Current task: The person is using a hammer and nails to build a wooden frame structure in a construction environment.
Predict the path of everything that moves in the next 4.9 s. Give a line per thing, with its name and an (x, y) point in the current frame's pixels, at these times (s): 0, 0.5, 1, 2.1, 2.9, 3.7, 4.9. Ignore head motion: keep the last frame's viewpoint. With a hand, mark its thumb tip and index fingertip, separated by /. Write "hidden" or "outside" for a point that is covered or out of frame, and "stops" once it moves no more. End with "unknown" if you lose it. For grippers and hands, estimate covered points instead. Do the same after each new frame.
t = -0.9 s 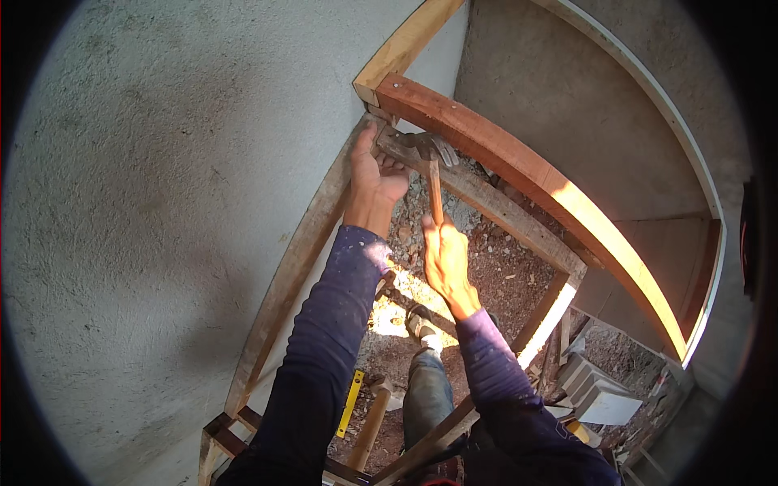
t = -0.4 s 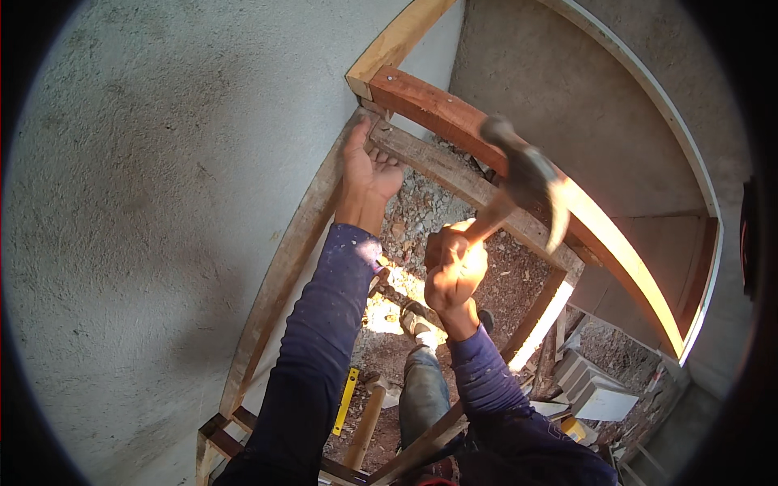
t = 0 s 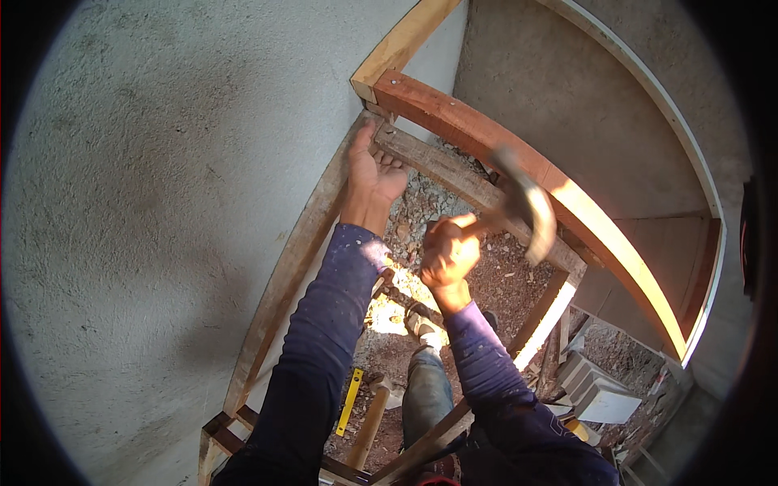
claw hammer with wooden handle: (501, 215) (435, 182) (474, 205) (426, 214) (414, 224) (477, 217) (437, 175)
left hand: (367, 121)/(385, 123) (351, 126)/(367, 128) (360, 124)/(380, 130) (346, 131)/(371, 142) (350, 136)/(347, 154) (352, 139)/(378, 143) (357, 142)/(377, 147)
right hand: (440, 232)/(436, 230) (415, 227)/(414, 237) (426, 216)/(425, 225) (412, 261)/(410, 266) (418, 241)/(411, 260) (426, 222)/(428, 222) (410, 205)/(421, 206)

